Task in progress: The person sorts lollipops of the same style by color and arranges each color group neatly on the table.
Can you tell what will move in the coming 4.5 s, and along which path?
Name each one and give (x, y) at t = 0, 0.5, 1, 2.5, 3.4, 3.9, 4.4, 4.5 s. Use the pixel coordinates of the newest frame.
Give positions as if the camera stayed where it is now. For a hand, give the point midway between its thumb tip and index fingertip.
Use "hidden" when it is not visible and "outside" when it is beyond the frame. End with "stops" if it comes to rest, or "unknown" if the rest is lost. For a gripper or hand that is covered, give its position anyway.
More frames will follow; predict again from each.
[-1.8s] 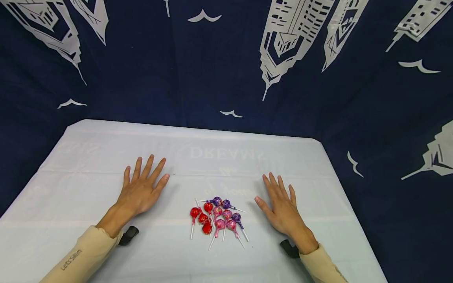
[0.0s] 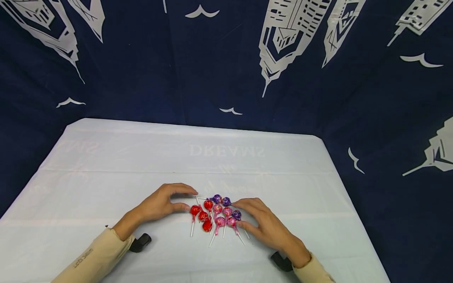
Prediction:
red lollipop: (195, 211) (195, 211) (195, 211) (193, 209) (192, 187) (195, 174) (197, 165) (198, 162)
left hand: (198, 202) (200, 207) (201, 210) (202, 209) (198, 185) (200, 172) (203, 162) (203, 160)
right hand: (240, 215) (238, 222) (235, 225) stops

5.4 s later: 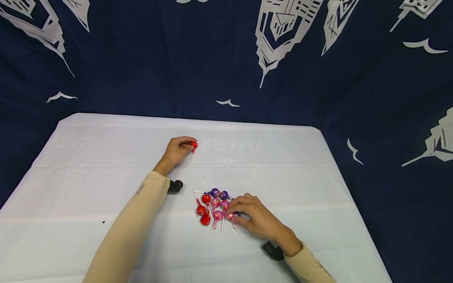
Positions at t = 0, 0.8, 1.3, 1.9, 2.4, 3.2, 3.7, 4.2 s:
pink lollipop: (231, 218) (231, 218) (231, 218) (231, 218) (232, 220) (229, 214) (223, 199) (220, 195)

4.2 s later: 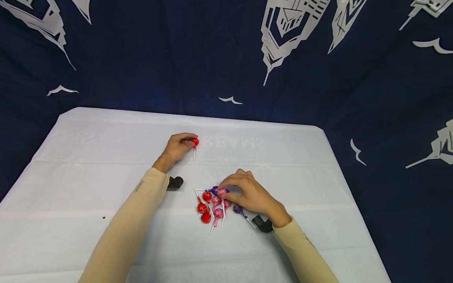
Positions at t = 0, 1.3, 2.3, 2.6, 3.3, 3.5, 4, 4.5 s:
pink lollipop: (222, 193) (233, 217) (231, 218) (231, 219) (231, 219) (231, 220) (230, 215) (229, 208)
red lollipop: (202, 207) (201, 207) (195, 208) (195, 208) (193, 209) stops
left hand: (199, 140) (206, 206) (205, 213) (203, 212) stops
right hand: (225, 195) (235, 219) (232, 220) (233, 220) (232, 222) (232, 223) (232, 218) (231, 210)

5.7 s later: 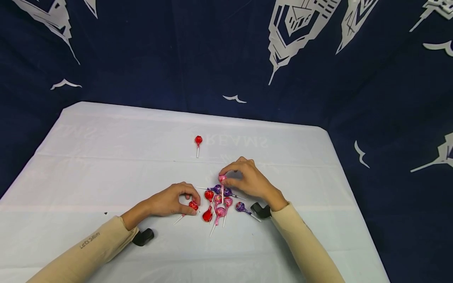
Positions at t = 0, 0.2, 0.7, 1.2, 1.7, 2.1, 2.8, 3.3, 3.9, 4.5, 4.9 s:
pink lollipop: (222, 180) (220, 173) (210, 163) (202, 163) (199, 164) stops
right hand: (226, 181) (223, 173) (212, 162) (204, 162) (201, 163) (201, 163) (201, 162) (203, 161) (218, 175) (232, 192) (236, 201)

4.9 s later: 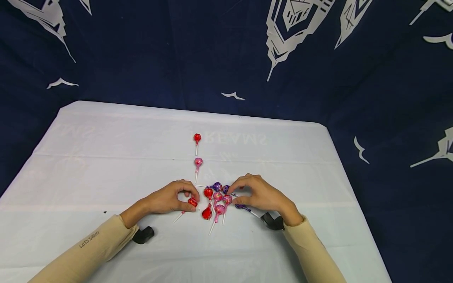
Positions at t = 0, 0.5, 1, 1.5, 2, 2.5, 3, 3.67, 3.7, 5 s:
red lollipop: (192, 202) (192, 202) (192, 203) (193, 204) (193, 204) (193, 204) (189, 191) (184, 157) (183, 155) (185, 137)
left hand: (202, 206) (202, 206) (202, 207) (203, 207) (202, 207) (202, 207) (198, 193) (193, 157) (193, 155) (193, 136)
right hand: (235, 199) (240, 204) (242, 207) stops

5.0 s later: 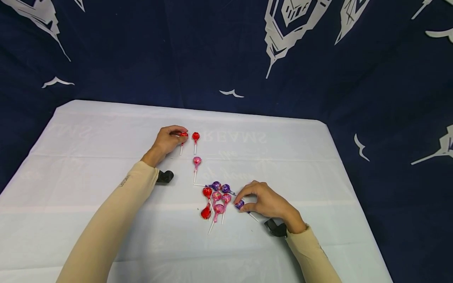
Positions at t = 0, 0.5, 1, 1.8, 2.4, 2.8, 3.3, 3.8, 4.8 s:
red lollipop: (205, 213) (205, 213) (205, 213) (205, 213) (205, 213) (205, 213) (205, 213) (206, 212) (191, 212)
left hand: (192, 135) (191, 134) (190, 134) (190, 134) (177, 135) (190, 169) (206, 213) (213, 214) (196, 215)

